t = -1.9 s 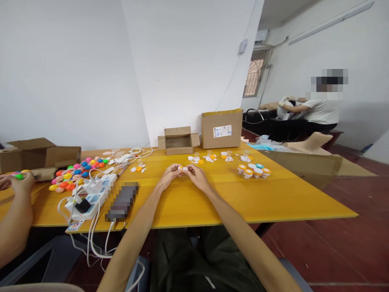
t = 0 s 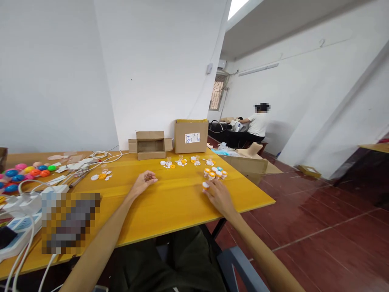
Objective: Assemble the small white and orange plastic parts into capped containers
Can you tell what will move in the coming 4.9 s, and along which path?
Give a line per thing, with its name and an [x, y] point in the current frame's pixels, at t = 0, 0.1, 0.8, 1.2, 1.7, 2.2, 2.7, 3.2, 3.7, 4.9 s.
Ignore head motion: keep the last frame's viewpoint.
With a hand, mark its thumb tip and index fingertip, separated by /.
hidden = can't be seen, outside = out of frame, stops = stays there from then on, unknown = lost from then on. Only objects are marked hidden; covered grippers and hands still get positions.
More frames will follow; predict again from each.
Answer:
small container with white and orange cap: [205, 186] [219, 185] [229, 182] stops
white plastic disc: [94, 178] [94, 178] [94, 178] [94, 178] hidden hidden hidden hidden hidden [154, 181]
left hand: [158, 180]/[154, 178] [157, 179]/[153, 177] [147, 180]/[148, 177] [136, 177]/[132, 170] [122, 172]/[113, 169] [117, 172]/[114, 174] [136, 179]/[137, 177] [160, 187]/[165, 185] [158, 189]/[160, 181] [150, 183]/[154, 183]
right hand: [205, 189]/[202, 185] [217, 187]/[215, 182] [200, 184]/[206, 167] [180, 202]/[178, 189] [181, 205]/[177, 192] [181, 207]/[177, 192] [180, 207]/[176, 191] [179, 205]/[175, 191] [161, 184]/[159, 176] [162, 187]/[158, 189]

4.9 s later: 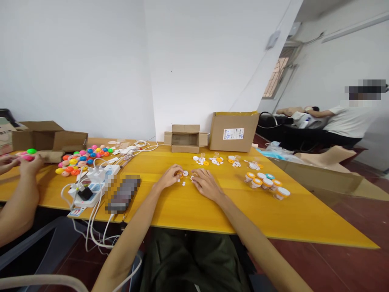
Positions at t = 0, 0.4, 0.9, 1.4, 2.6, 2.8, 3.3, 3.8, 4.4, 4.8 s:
white plastic disc: [185, 173] [185, 173] [186, 172] [185, 173] [185, 173] [185, 173] [184, 172] [192, 183] stops
left hand: [181, 175]/[185, 175] [180, 172]/[184, 174] [181, 176]/[186, 175] [183, 176]/[186, 175] [179, 180]/[182, 172] [177, 179]/[180, 171] [177, 176]/[178, 172] [180, 173]/[181, 175] [190, 181]/[191, 182] [189, 182]/[190, 184]
right hand: [193, 181]/[189, 181] [193, 178]/[190, 178] [195, 174]/[191, 174] [191, 180]/[189, 181] [192, 178]/[188, 176] [187, 175]/[184, 174] [183, 173]/[183, 175] [191, 183]/[189, 183] [192, 182]/[192, 180] [193, 184]/[193, 186]

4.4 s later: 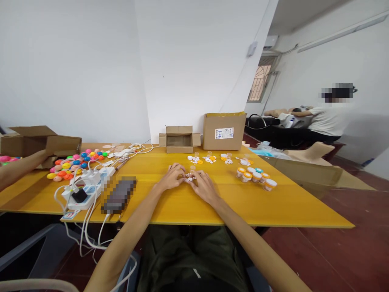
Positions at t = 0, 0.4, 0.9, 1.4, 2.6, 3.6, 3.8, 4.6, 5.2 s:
left hand: [185, 180]/[186, 181] [184, 181]/[186, 183] [183, 179]/[185, 178] [178, 177]/[183, 175] [178, 176]/[183, 178] [175, 176]/[181, 177] [178, 177]/[183, 177] [187, 185]/[186, 182] [187, 185]/[187, 182]
right hand: [187, 181]/[187, 179] [188, 182]/[188, 185] [188, 178]/[186, 179] [184, 180]/[183, 180] [187, 179]/[183, 181] [183, 186]/[181, 190] [186, 183]/[182, 186] [188, 180]/[186, 183] [188, 180]/[185, 183]

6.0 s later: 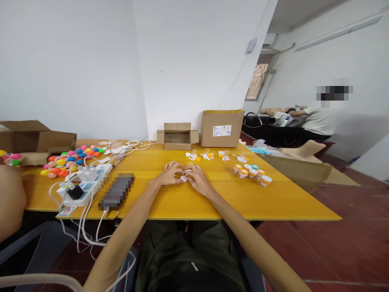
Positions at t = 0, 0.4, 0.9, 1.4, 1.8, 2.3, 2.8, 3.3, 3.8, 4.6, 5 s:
left hand: [185, 182]/[185, 178] [185, 182]/[185, 178] [185, 182]/[184, 179] [185, 182]/[185, 178] [185, 182]/[186, 179] [175, 172]/[177, 173] [174, 176]/[173, 178] [174, 176]/[174, 178] [175, 178]/[174, 179] [179, 177]/[178, 177] [180, 177]/[180, 179]

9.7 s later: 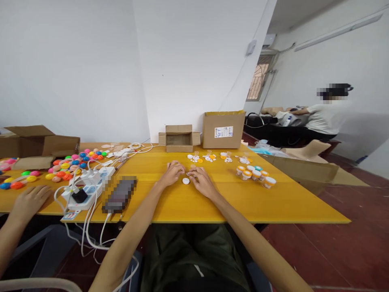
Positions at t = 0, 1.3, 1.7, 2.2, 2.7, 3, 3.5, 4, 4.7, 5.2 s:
left hand: [182, 172]/[185, 175] [185, 175]/[187, 178] [186, 176]/[187, 180] [186, 178]/[186, 182] stops
right hand: [189, 177]/[185, 177] [190, 177]/[186, 178] [190, 182]/[184, 179] [184, 183]/[184, 181] stops

